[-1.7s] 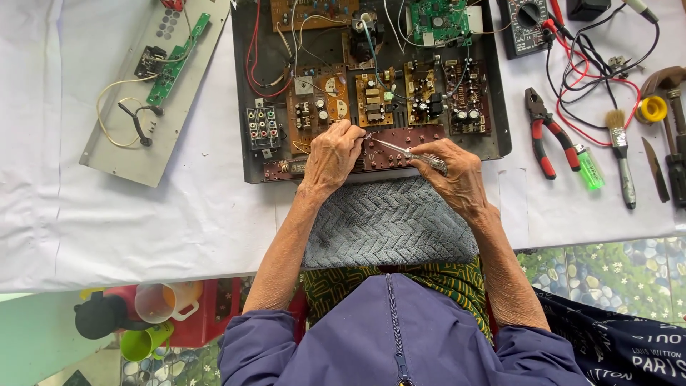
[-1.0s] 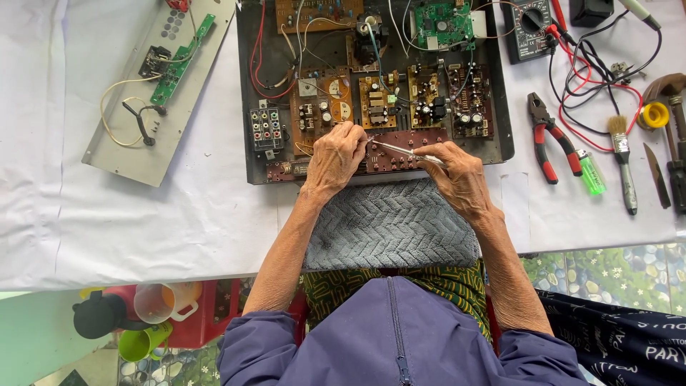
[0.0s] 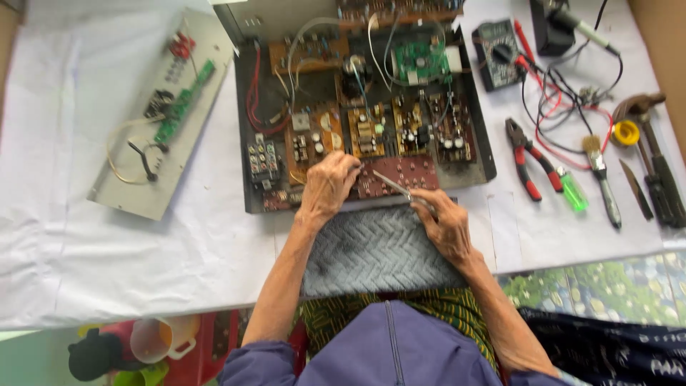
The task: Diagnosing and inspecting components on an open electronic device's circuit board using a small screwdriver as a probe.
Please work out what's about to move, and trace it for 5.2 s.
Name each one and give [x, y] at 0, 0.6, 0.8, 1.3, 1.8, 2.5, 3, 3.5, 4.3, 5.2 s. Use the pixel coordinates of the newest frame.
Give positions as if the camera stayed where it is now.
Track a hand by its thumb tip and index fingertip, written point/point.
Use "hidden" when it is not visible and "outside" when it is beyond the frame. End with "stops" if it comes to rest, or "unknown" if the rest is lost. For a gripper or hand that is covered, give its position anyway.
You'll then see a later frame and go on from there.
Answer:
small clear-handled tester screwdriver: [405, 192] [425, 183] stops
left hand: [355, 169]/[355, 167] [356, 172]/[353, 170] [355, 172]/[352, 171] [353, 162]/[345, 169] [216, 130]/[221, 132] [226, 119]/[231, 120] stops
right hand: [413, 205]/[411, 194] [427, 191]/[431, 183] [424, 191]/[428, 182] [426, 191]/[429, 183] [424, 190]/[427, 183] [423, 190]/[426, 181] [425, 189]/[424, 182] [427, 188]/[427, 181] stops

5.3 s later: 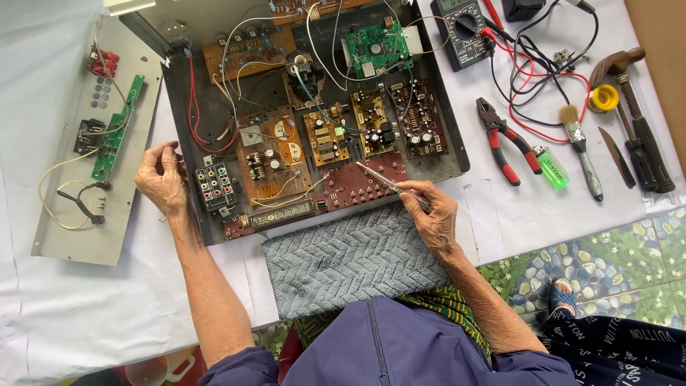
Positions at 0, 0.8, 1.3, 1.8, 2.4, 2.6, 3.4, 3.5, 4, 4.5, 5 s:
small clear-handled tester screwdriver: [393, 187] [390, 187] [389, 186] [390, 187] [390, 188] [391, 188] [389, 184] [388, 189] [388, 189] [395, 187] [360, 137]
right hand: [400, 191]/[398, 184] [396, 193]/[396, 184] [394, 196]/[395, 185] [394, 196]/[394, 185] [394, 196]/[395, 185] [395, 199]/[395, 187] [393, 197]/[393, 186] [394, 198]/[393, 186] [391, 199]/[391, 189] [402, 195]/[406, 185] [373, 119]/[377, 121]

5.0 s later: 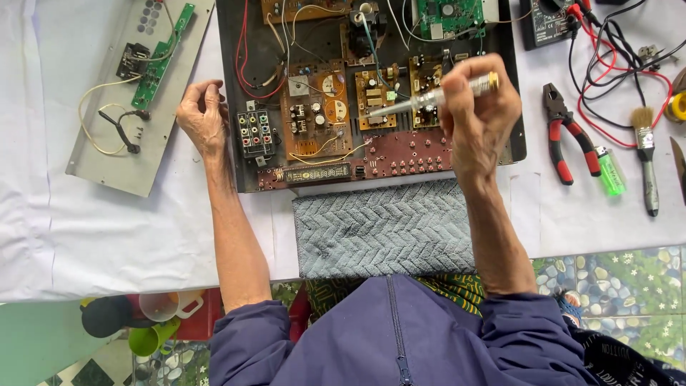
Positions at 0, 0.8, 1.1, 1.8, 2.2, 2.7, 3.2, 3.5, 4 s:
small clear-handled tester screwdriver: [431, 99] [384, 75] [377, 77] stops
right hand: [454, 79]/[452, 84] [387, 57]/[389, 65] [375, 64]/[380, 72] stops

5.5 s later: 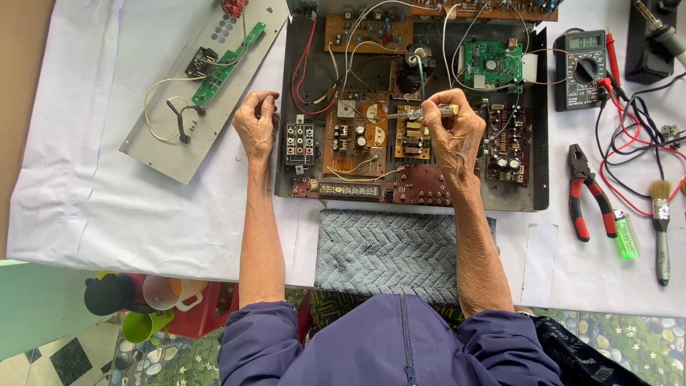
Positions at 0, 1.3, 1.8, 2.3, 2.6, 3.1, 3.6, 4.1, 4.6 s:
left hand: [271, 93]/[275, 93] [271, 93]/[275, 95] [271, 94]/[276, 94] [271, 93]/[276, 94] [272, 94]/[276, 94] [261, 89]/[269, 87] [353, 87]/[347, 75] [342, 93]/[344, 89] [343, 80]/[345, 90]

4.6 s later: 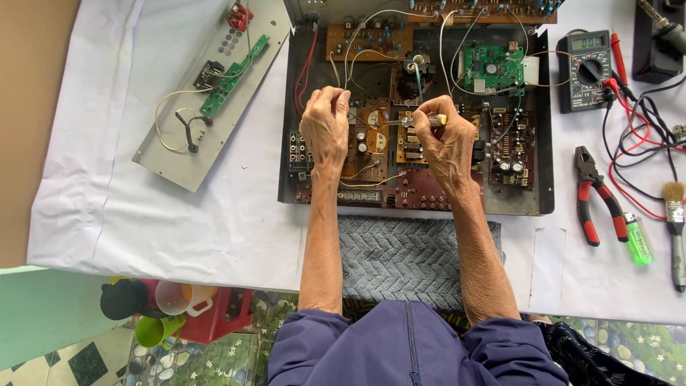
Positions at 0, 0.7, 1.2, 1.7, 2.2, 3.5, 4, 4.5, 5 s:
left hand: [343, 89]/[345, 99] [346, 115]/[345, 108] [351, 122]/[352, 112] [350, 121]/[351, 111] [352, 119]/[351, 117] stops
right hand: [418, 110]/[421, 117] [421, 110]/[423, 115] [420, 110]/[423, 116] [421, 106]/[426, 114] [426, 109]/[432, 112] [417, 127]/[422, 124] [421, 123]/[425, 125] [427, 120]/[429, 125] [428, 121]/[429, 126]

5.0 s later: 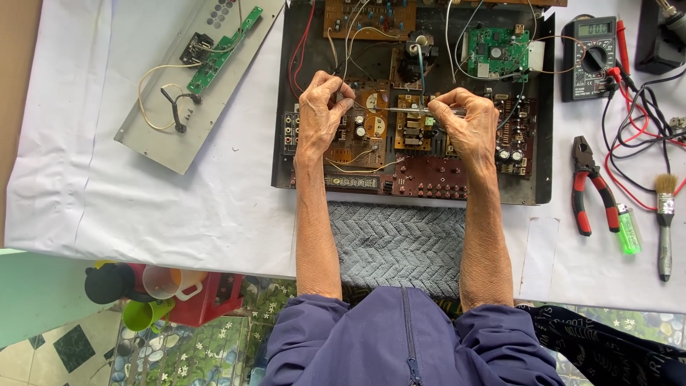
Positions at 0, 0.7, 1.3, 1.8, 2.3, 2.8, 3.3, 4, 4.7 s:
small clear-handled tester screwdriver: [424, 110] [430, 104] [425, 107] [436, 100] [431, 100] [430, 102] [432, 103] [425, 113] [422, 116]
left hand: [351, 101]/[352, 100] [351, 101]/[352, 100] [353, 99]/[353, 98] [353, 98]/[353, 96] [352, 96]/[352, 94] [347, 89]/[348, 89] [342, 86]/[346, 86] [347, 94]/[349, 87] [347, 98]/[352, 87]
right hand: [431, 104]/[432, 110] [434, 108]/[438, 106] [426, 108]/[432, 100] [436, 103]/[444, 95] [430, 103]/[438, 93] [424, 104]/[430, 95] [428, 104]/[434, 96] [422, 115]/[424, 107] [415, 119]/[419, 112]

